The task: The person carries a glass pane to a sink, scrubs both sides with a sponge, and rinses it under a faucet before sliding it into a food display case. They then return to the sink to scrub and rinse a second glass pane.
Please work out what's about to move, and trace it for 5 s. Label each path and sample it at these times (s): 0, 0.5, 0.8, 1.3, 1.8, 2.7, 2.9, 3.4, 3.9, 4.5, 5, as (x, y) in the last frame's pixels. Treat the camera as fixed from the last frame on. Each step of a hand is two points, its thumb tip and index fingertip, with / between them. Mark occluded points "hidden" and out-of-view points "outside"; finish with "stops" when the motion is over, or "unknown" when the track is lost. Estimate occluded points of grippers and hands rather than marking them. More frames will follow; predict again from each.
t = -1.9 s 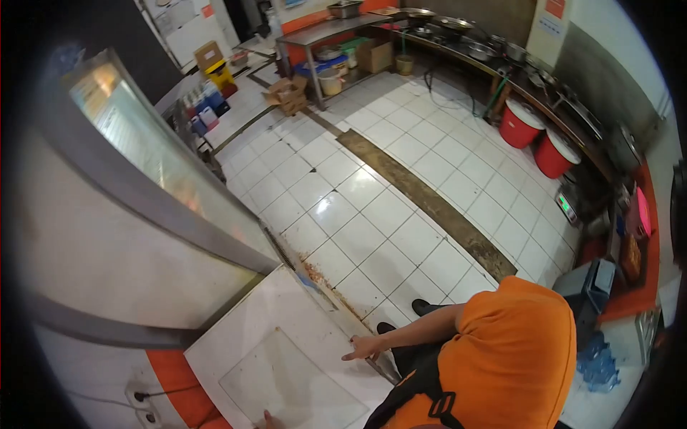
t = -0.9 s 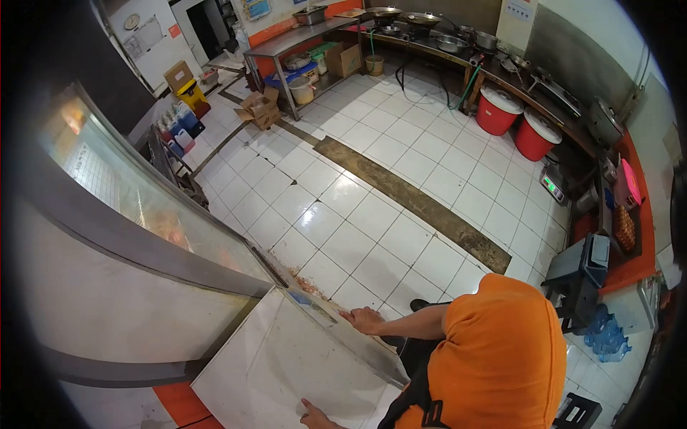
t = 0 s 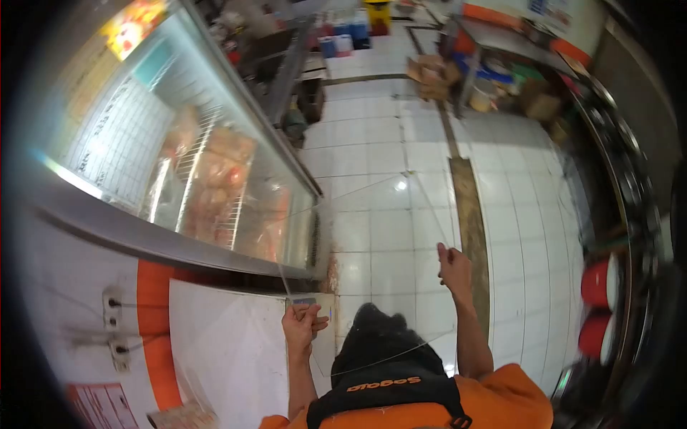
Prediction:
clear glass pane: (370, 273) (383, 120) (369, 76) (305, 46) (267, 57) (266, 60) (260, 68) (262, 62) stops
yellow sponge: hidden (226, 115) (226, 115) (226, 115) (226, 115) (226, 115) (226, 115) (214, 122) (266, 66) (245, 83) (249, 63)
left hand: (313, 306)/(308, 309) (338, 136)/(333, 140) (340, 88)/(337, 91) (289, 62)/(286, 65) (262, 67)/(261, 70) (264, 74)/(261, 79) (268, 71)/(266, 78) (268, 69)/(263, 75) stops
right hand: (438, 245)/(441, 265) (441, 100)/(447, 115) (420, 63)/(426, 72) (323, 26)/(330, 30) (281, 41)/(286, 43) (258, 55)/(254, 52) (236, 73)/(231, 75) (217, 120)/(206, 122) (271, 64)/(256, 65) (249, 79)/(239, 81) (247, 64)/(247, 62)

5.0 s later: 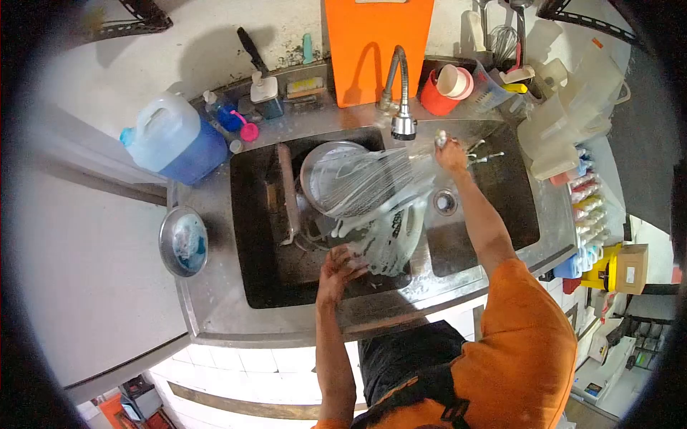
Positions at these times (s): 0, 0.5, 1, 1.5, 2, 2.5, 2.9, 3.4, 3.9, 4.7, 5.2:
clear glass pane: (408, 218) (404, 219) (393, 225) (403, 219) (406, 220) (401, 226) (400, 227) (401, 225) (398, 227) (401, 228) (385, 237)
yellow sponge: (442, 143) (372, 182) (422, 174) (415, 212) (404, 279) (447, 247) (456, 237) (455, 194) (440, 174) (404, 265) (456, 214)
left hand: (351, 265)/(347, 247) (352, 267)/(347, 248) (350, 269)/(343, 247) (349, 268)/(343, 244) (348, 266)/(342, 247) (344, 260)/(344, 246) (337, 256)/(344, 250) (338, 258)/(346, 250) (334, 256)/(334, 253) (337, 259)/(336, 246) (326, 268)/(319, 243)
right hand: (435, 143)/(446, 135) (378, 197)/(375, 175) (416, 184)/(422, 169) (413, 246)/(418, 233) (402, 279)/(411, 262) (438, 245)/(448, 237) (448, 237)/(464, 227) (439, 212)/(442, 215) (428, 189)/(437, 176) (404, 269)/(404, 250) (452, 210)/(441, 202)

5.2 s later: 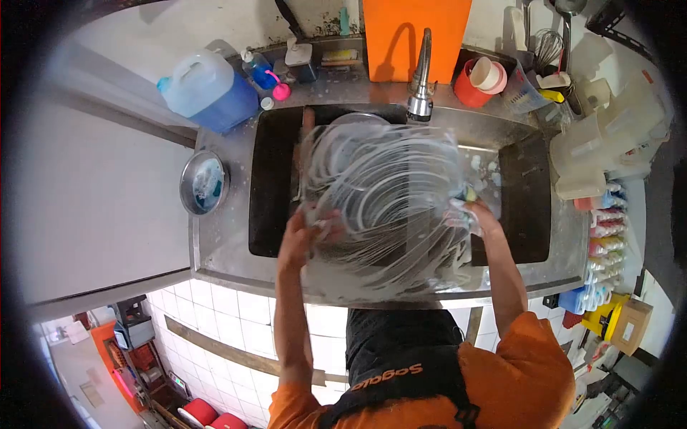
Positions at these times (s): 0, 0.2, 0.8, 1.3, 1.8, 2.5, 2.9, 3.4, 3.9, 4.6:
clear glass pane: (384, 212) (329, 221) (386, 256) (421, 220) (417, 207) (414, 205) stops
yellow sponge: (464, 208) (410, 202) (501, 199) (496, 222) (484, 216) (439, 203) (444, 154) (345, 154) (370, 222) (451, 214)
left hand: (320, 228)/(319, 204) (254, 259)/(246, 230) (265, 248)/(275, 229) (324, 212)/(359, 198) (342, 211)/(363, 192) (349, 227)/(345, 209) (358, 226)/(357, 203) (358, 225)/(360, 205) (357, 231)/(357, 205) (352, 229)/(359, 220)
right hand: (459, 203)/(452, 193) (406, 205)/(397, 191) (491, 211)/(479, 203) (490, 222)/(486, 208) (479, 218)/(470, 208) (444, 205)/(442, 180) (447, 155)/(449, 137) (353, 157)/(346, 139) (378, 215)/(385, 197) (429, 232)/(443, 219)

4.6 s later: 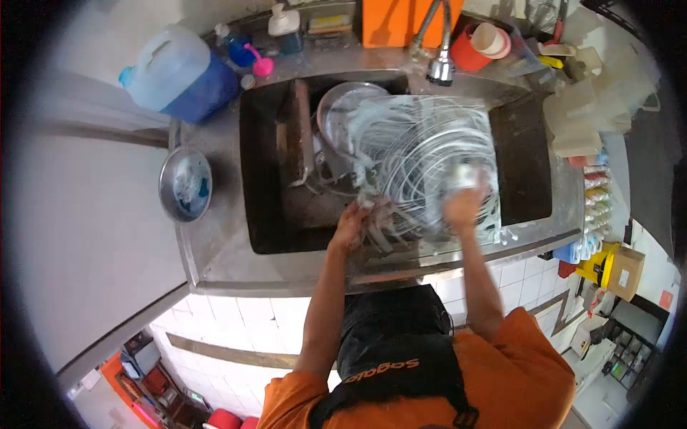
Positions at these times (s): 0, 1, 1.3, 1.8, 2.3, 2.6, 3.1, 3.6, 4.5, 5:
yellow sponge: (464, 179) (423, 215) (419, 212) (413, 207) (192, 183) stops
left hand: (367, 207)/(371, 196) (374, 220)/(372, 191) (377, 209)/(373, 183) (375, 220)/(373, 188) (373, 219)/(368, 200) (368, 208)/(356, 192) (402, 205)/(383, 176) (425, 172)/(411, 147) (425, 134)/(419, 123) (429, 151)/(412, 127)
right hand: (447, 199)/(458, 184) (423, 229)/(427, 210) (410, 201)/(404, 180) (412, 209)/(415, 186) (197, 200)/(197, 180) (303, 152)/(301, 145) (439, 45)/(435, 47) (419, 99)/(413, 99) (459, 76)/(444, 69) (441, 129)/(441, 112)

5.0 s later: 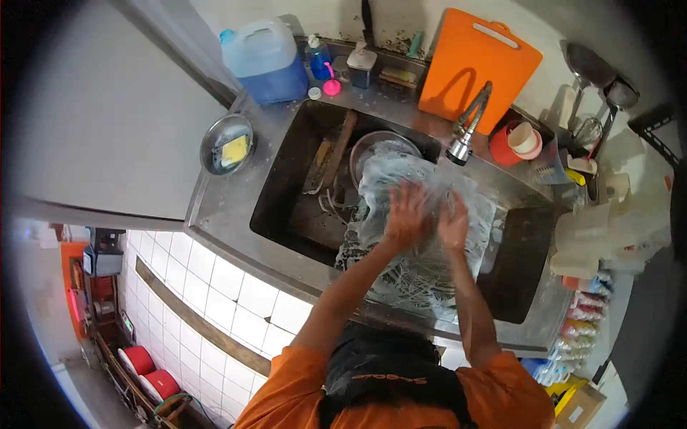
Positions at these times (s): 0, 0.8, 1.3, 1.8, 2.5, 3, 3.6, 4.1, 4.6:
clear glass pane: (419, 236) (419, 236) (419, 236) (419, 236) (419, 236) (419, 236) (427, 237) (440, 234) (409, 211)
left hand: (429, 216)/(423, 190) (405, 223)/(388, 197) (404, 207)/(396, 186) (413, 177)/(428, 175) (382, 246)/(370, 222) (427, 222)/(424, 198) (368, 219)/(369, 216) (379, 215)/(378, 211) (348, 189)/(350, 179)
right hand: (445, 202)/(453, 188) (422, 205)/(428, 184) (436, 220)/(444, 204) (430, 167)/(422, 169) (411, 209)/(423, 189) (451, 242)/(466, 224) (483, 250)/(478, 256) (504, 259)/(498, 265) (471, 227)/(462, 231)

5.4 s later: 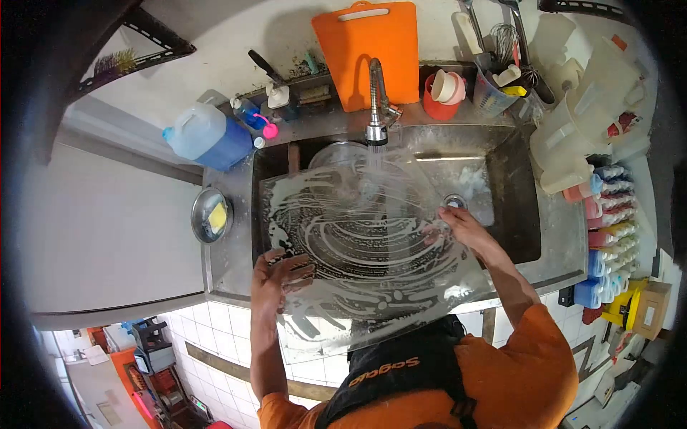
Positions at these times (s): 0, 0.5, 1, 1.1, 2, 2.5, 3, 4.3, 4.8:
clear glass pane: (365, 249) (411, 210) (382, 196) (368, 193) (265, 230) (286, 249) (358, 247) (408, 219) (365, 228)
left hand: (286, 259)/(285, 251) (341, 222)/(348, 219) (315, 196)/(320, 187) (303, 192)/(309, 184) (217, 264)/(196, 240) (211, 319)/(210, 308) (276, 263)/(276, 244) (346, 226)/(355, 197) (323, 274)/(321, 220)
right hand: (441, 209)/(439, 212) (490, 200)/(488, 214) (461, 191)/(459, 202) (449, 189)/(443, 197) (352, 170)/(335, 195) (351, 161)/(322, 172) (425, 207)/(415, 179) (478, 212)/(483, 185) (416, 180)/(422, 157)

